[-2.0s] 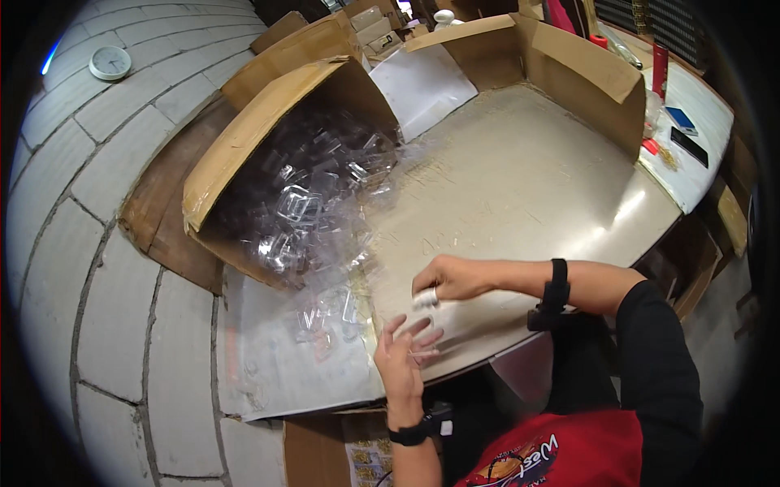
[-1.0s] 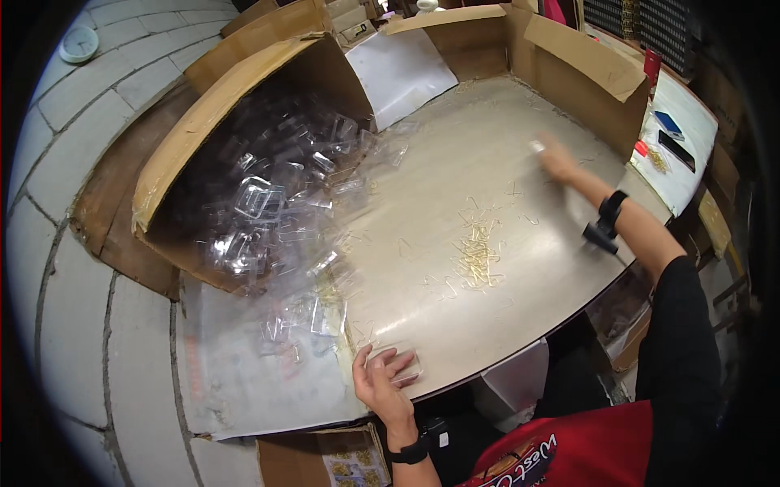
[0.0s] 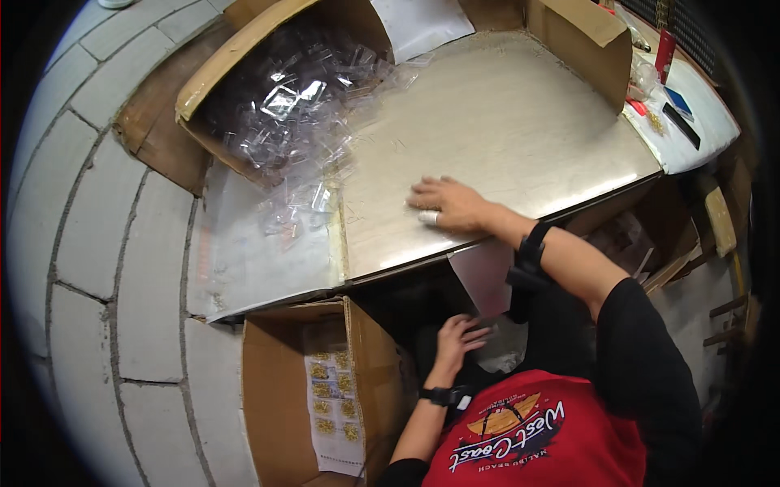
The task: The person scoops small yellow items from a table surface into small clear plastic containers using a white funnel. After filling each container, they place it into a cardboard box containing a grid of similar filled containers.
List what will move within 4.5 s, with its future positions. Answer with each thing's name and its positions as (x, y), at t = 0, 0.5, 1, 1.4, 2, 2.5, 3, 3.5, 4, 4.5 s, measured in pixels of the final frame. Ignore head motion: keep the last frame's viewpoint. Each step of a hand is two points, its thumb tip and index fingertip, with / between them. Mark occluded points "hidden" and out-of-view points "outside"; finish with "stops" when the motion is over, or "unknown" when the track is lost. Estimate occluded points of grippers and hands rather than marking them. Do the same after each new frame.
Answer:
small clear plastic container: (477, 331) (502, 322) (494, 332) (489, 334) (483, 333) (480, 324) (489, 329) (503, 325) (500, 336) (475, 338)
bunch of small gold pins: (441, 213) (502, 318) (497, 334) (480, 330) (469, 320) (468, 316) (480, 324) (507, 321) (500, 335) (477, 343)
left hand: (464, 319)/(470, 314) (480, 310)/(495, 306) (474, 311)/(490, 312) (477, 323)/(486, 317) (470, 329)/(473, 328) (466, 319)/(470, 318) (472, 313)/(485, 314) (484, 308)/(496, 303) (482, 315)/(500, 317) (459, 323)/(471, 317)
right hand: (430, 214)/(418, 195) (527, 294)/(507, 278) (502, 328)/(489, 321) (435, 185)/(421, 180) (354, 175)/(343, 164) (389, 156)/(383, 136) (467, 204)/(448, 183) (464, 232)/(454, 211) (531, 307)/(519, 299) (494, 331)/(472, 314)

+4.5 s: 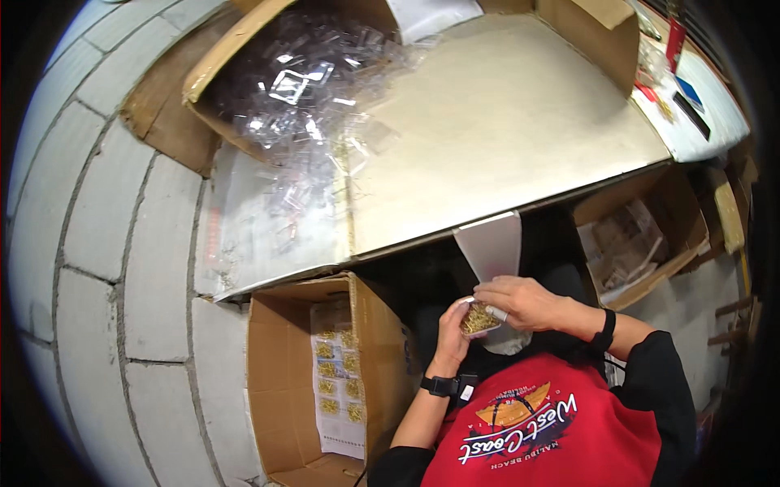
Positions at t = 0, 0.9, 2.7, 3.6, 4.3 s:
small clear plastic container: (479, 319) hidden (507, 309) (484, 316) (485, 329)
bunch of small gold pins: (479, 320) hidden (507, 309) (484, 316) hidden
left hand: (463, 303)/(476, 298) (448, 295)/(455, 295) (488, 288)/(507, 290) (458, 310)/(479, 295) (465, 312)/(485, 300)
right hand: (498, 311)/(476, 293) (560, 53)/(574, 47) (554, 286)/(544, 267) (506, 344)/(495, 326) (502, 346)/(495, 344)

